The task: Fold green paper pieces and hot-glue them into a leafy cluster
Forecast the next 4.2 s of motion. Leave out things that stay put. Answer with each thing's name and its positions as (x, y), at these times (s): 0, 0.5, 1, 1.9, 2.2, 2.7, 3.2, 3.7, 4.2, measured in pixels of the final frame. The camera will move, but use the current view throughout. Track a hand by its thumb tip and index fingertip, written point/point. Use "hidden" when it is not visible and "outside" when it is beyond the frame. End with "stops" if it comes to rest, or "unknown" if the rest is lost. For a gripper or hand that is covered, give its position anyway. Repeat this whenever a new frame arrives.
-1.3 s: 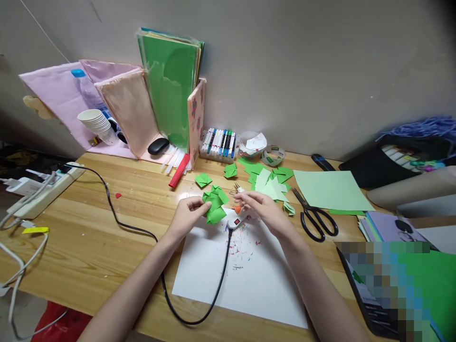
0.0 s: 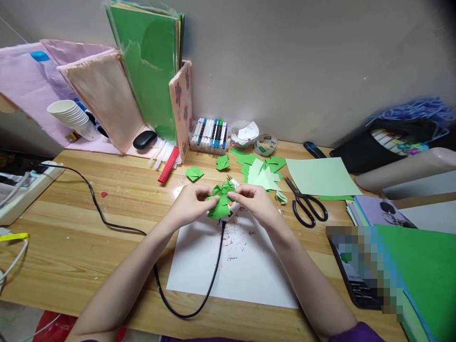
green folded paper cluster: (221, 201) (221, 203) (224, 200) (212, 201) (210, 207) (196, 221) (188, 222) (187, 219) (190, 214)
left hand: (220, 199)/(206, 207) (221, 201)/(207, 208) (225, 197)/(220, 207) (208, 203)/(211, 206) (207, 209)/(213, 211) (193, 211)/(192, 222) (184, 221)/(187, 218) (187, 219)/(188, 214) (190, 214)/(190, 208)
right hand: (229, 193)/(234, 203) (229, 192)/(236, 204) (230, 193)/(236, 204) (239, 209)/(236, 217) (218, 207)/(218, 208) (201, 216)/(202, 219) (190, 215)/(191, 218) (194, 226)/(190, 221) (237, 211)/(241, 226)

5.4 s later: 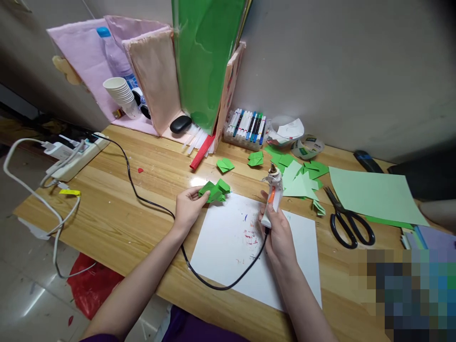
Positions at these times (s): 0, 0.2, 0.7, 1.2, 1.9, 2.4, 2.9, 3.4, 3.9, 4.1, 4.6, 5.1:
white hot glue gun: (274, 188) (280, 193) (265, 204) (251, 199) (246, 197) (246, 197) (250, 197) (254, 195) (295, 187) (284, 184) (271, 190) (273, 193)
right hand: (267, 205)/(262, 198) (268, 206)/(266, 203) (257, 219)/(246, 220) (247, 211)/(245, 225) (243, 209)/(249, 228) (243, 210)/(249, 229) (247, 207)/(251, 228) (248, 206)/(245, 218) (290, 198)/(271, 200) (272, 196)/(270, 188) (259, 204)/(269, 190) (263, 204)/(261, 210)

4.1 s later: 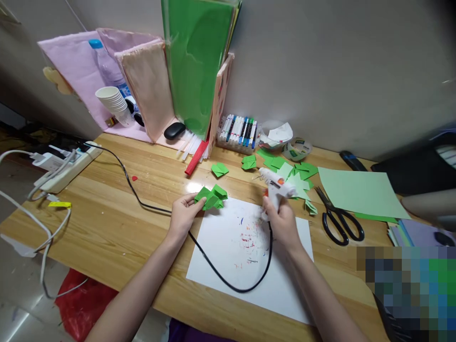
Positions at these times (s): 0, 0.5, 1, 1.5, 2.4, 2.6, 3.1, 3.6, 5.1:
green folded paper cluster: (211, 198) (213, 198) (217, 198) (239, 203) (244, 209) (243, 210) (243, 212) stops
white hot glue gun: (276, 187) (266, 193) (270, 196) stops
left hand: (207, 199)/(205, 194) (209, 200)/(207, 195) (213, 200)/(210, 194) (235, 205)/(232, 200) (243, 215)/(239, 205) (243, 215)/(239, 205) (242, 215)/(237, 206) (239, 213)/(235, 205) (240, 216)/(239, 213)
right hand: (265, 199)/(264, 192) (254, 207)/(263, 193) (257, 207)/(257, 213) (251, 216)/(252, 200) (246, 212)/(244, 211) (245, 212)/(245, 210) (243, 214)/(244, 213) (247, 215)/(244, 208) (250, 219)/(251, 207)

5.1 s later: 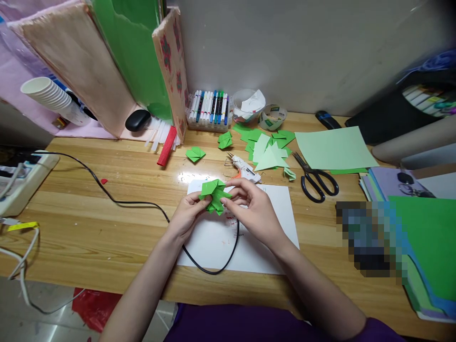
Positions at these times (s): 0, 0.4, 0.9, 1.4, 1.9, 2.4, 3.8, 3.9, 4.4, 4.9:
green folded paper cluster: (215, 196) (208, 202) (217, 198) (215, 199) (215, 198) (214, 210) (212, 212) (212, 212) (208, 211) (214, 214)
left hand: (213, 199)/(214, 195) (212, 201)/(215, 197) (206, 190)/(212, 191) (214, 198)/(212, 204) (214, 200)/(214, 201) (214, 210)/(219, 208) (214, 212)/(219, 210) (214, 212)/(218, 213) (216, 213)/(212, 217) (217, 219)/(215, 221)
right hand: (223, 200)/(224, 187) (225, 202)/(215, 197) (220, 192)/(223, 196) (218, 195)/(225, 197) (219, 197)/(222, 199) (231, 219)/(217, 221) (225, 216)/(217, 218) (225, 220)/(216, 222) (220, 217)/(215, 219) (220, 211)/(217, 215)

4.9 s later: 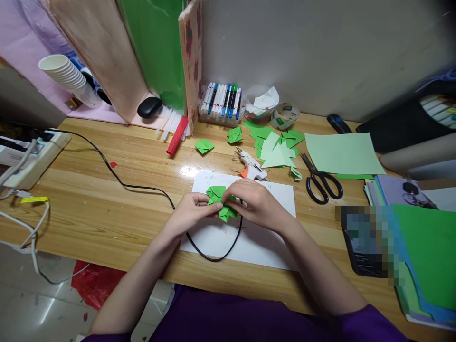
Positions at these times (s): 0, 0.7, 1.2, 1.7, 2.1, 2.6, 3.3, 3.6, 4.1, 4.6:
green folded paper cluster: (222, 202) (223, 199) (212, 188) (199, 179) (194, 177) (191, 177) (191, 177) (191, 177) (184, 174) (189, 174)
white hot glue gun: (252, 167) (252, 167) (252, 169) (262, 165) (237, 184) (223, 186) (222, 187) (225, 186) (258, 166) (254, 166)
left hand: (224, 207)/(221, 210) (222, 199)/(220, 206) (210, 190)/(211, 194) (198, 181)/(199, 185) (193, 178)/(194, 184) (193, 179)/(192, 186) (194, 179)/(193, 187) (193, 180)/(193, 184) (184, 176)/(185, 181) (189, 178)/(189, 180)
right hand: (229, 200)/(225, 204) (238, 182)/(232, 187) (245, 179)/(251, 188) (250, 180)/(247, 176) (231, 202)/(226, 192) (220, 206)/(217, 193) (220, 208)/(216, 197) (221, 207)/(218, 194) (247, 180)/(249, 171) (249, 176)/(240, 177)

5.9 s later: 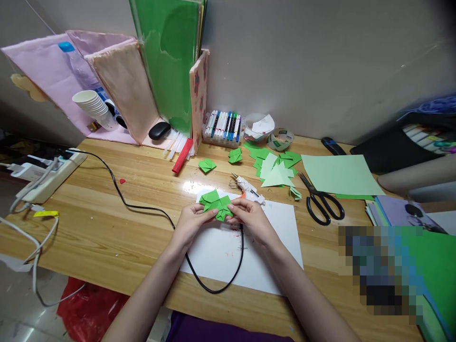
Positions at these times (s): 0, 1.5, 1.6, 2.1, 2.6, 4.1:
green folded paper cluster: (216, 205) (215, 208) (215, 209) (214, 209) (218, 211) (221, 217)
right hand: (228, 205)/(229, 207) (218, 218)/(221, 209) (220, 219)/(221, 207) (228, 215)/(223, 203) (222, 210)/(225, 215) (229, 211)/(233, 214)

